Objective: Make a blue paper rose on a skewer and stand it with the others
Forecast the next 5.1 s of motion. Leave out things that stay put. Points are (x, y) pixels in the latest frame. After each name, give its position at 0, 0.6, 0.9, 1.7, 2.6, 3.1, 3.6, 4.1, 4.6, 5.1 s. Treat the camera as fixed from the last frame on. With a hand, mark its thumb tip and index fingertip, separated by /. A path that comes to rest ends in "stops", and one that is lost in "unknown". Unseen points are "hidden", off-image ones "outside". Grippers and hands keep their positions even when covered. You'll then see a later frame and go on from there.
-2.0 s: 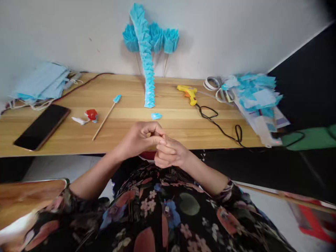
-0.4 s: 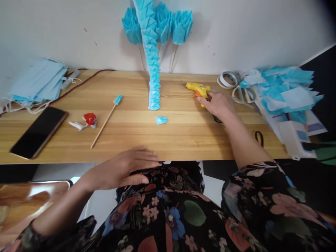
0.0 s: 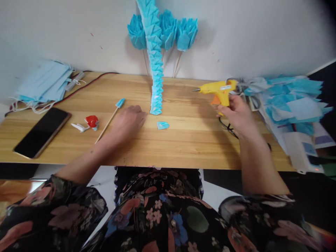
yellow hot glue gun: (219, 90) (217, 112) (198, 115) (189, 114) (190, 115) (193, 114) (196, 113) (195, 114) (234, 99) (212, 107)
long strip of blue folded petals: (155, 56) (156, 58) (157, 61) (157, 64) (157, 64) (156, 63) (156, 62) (156, 61) (155, 57) (157, 61)
left hand: (145, 117)/(142, 123) (160, 117)/(164, 118) (160, 117)/(163, 119) (158, 111)/(163, 112) (158, 111)/(164, 111) (158, 111)/(164, 109) (160, 111)/(165, 112) (160, 112)/(165, 111) (158, 109)/(163, 106) (157, 119)/(157, 121)
right hand: (216, 106)/(220, 99) (209, 118)/(205, 120) (195, 119)/(190, 128) (187, 119)/(188, 130) (187, 121)/(186, 130) (190, 120)/(191, 130) (191, 118)/(192, 128) (189, 120)/(191, 126) (227, 101)/(215, 109) (212, 106)/(224, 118)

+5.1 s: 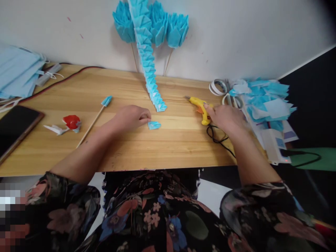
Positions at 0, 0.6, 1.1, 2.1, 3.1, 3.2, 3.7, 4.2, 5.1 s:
long strip of blue folded petals: (146, 55) (146, 55) (146, 55) (150, 60) (150, 62) (150, 63) (151, 62) (151, 64) (152, 66)
small blue folded petal: (154, 125) (155, 125) (164, 114) (164, 112) stops
left hand: (148, 118)/(148, 120) (148, 117)/(148, 121) (147, 110)/(154, 108) (150, 111)/(158, 112) stops
right hand: (202, 105)/(213, 117) (161, 122)/(161, 125) (169, 109)/(169, 113) (168, 108)/(168, 111) (167, 107)/(159, 101) (167, 107)/(159, 101) (174, 99)/(167, 94) (168, 103)/(162, 100) (166, 105)/(159, 99)

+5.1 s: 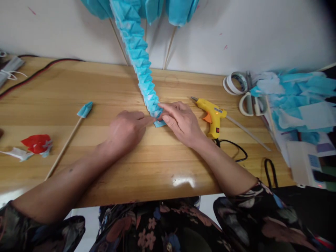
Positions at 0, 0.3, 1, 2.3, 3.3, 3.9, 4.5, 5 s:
long strip of blue folded petals: (140, 59) (139, 58) (138, 58) (134, 47) (129, 32) (128, 29) (127, 25) (127, 24)
small blue folded petal: (160, 123) (161, 123) (161, 123) (172, 122) (164, 123) (169, 112) (170, 110) (171, 109)
left hand: (143, 122)/(154, 122) (142, 122)/(153, 120) (140, 122)/(152, 121) (143, 124)/(151, 124) (144, 135)/(145, 140) (155, 123)/(154, 115) (124, 122)/(124, 126) (150, 122)/(153, 122)
right hand: (164, 116)/(155, 106) (171, 113)/(160, 101) (176, 114)/(162, 104) (199, 103)/(178, 110) (168, 123)/(169, 123) (176, 113)/(176, 115) (176, 111)/(177, 113) (177, 110)/(177, 112)

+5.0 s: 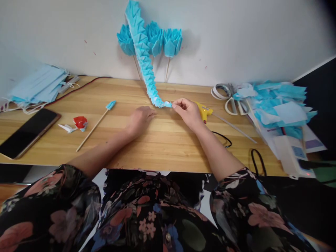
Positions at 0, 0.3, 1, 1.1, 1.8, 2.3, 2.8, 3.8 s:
long strip of blue folded petals: (144, 57) (145, 58) (144, 58) (144, 58) (145, 67) (144, 68) (143, 65) (143, 60)
small blue folded petal: (169, 105) (169, 105) (168, 105) (168, 106) (163, 113) (159, 115) (157, 114) (159, 116)
left hand: (153, 116)/(156, 118) (155, 116)/(157, 118) (150, 117)/(157, 120) (145, 117)/(151, 121) (110, 125)/(104, 128) (125, 152)/(127, 136) (167, 193)/(178, 166) (146, 120)/(156, 110)
right hand: (172, 105)/(173, 107) (172, 105)/(172, 108) (172, 106)/(173, 108) (172, 106)/(172, 108) (163, 115)/(166, 115) (163, 118)/(161, 115) (164, 121)/(159, 112) (162, 124)/(160, 115)

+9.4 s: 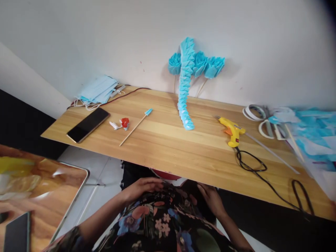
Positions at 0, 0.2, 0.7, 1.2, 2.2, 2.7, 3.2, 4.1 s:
left hand: (159, 183)/(163, 182) (141, 185)/(140, 192) (134, 151)/(135, 140) (94, 131)/(72, 117) (99, 124)/(82, 109) (90, 119)/(75, 107) (77, 123)/(79, 117) (206, 137)/(207, 143)
right hand: (196, 184)/(193, 183) (196, 194)/(191, 190) (190, 201)/(183, 195) (204, 194)/(195, 189) (208, 171)/(200, 167) (207, 170)/(199, 167) (208, 171)/(199, 168) (215, 159)/(211, 167)

